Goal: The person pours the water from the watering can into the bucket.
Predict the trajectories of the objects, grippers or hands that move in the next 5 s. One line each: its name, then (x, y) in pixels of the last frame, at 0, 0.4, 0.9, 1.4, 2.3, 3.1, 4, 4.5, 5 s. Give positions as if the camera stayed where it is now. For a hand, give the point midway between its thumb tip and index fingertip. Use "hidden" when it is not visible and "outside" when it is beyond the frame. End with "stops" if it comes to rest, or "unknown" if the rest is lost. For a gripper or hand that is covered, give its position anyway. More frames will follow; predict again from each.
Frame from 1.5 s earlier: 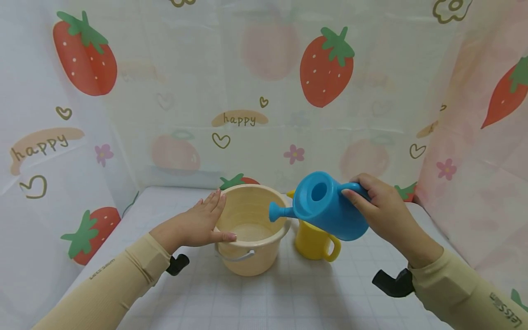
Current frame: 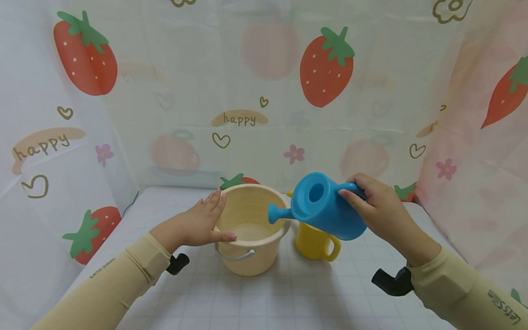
right hand: (332, 188) (332, 188) (330, 189) (331, 189) (329, 189) (328, 188) (318, 190) stops

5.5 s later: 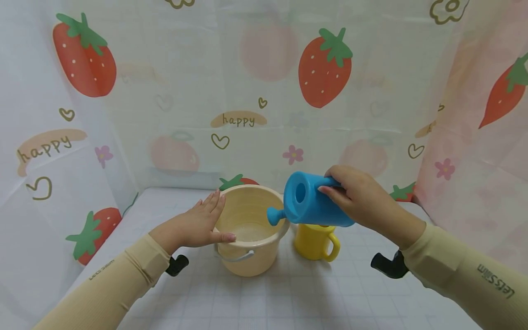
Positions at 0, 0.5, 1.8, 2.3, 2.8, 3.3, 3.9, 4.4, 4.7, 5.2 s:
blue watering can: (318, 200) (316, 199) (309, 199) (306, 200) (303, 200) (301, 198) (299, 198) (299, 196) (303, 194) (310, 198)
right hand: (314, 188) (311, 189) (303, 195) (299, 197) (295, 198) (292, 200) (291, 202) (292, 202) (296, 199) (306, 195)

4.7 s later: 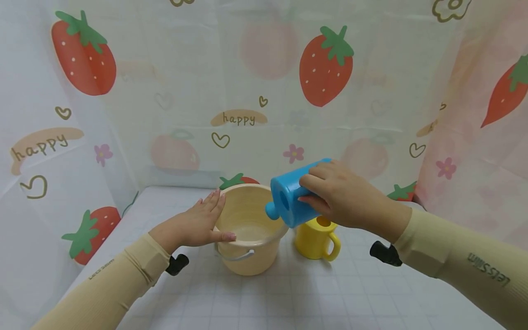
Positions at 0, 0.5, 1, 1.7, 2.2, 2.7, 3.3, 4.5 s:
blue watering can: (304, 193) (311, 197) (317, 202) (326, 208) (326, 213) (341, 208) (379, 209) (387, 239)
right hand: (298, 198) (307, 194) (319, 190) (338, 190) (344, 196) (362, 194) (396, 202) (401, 238)

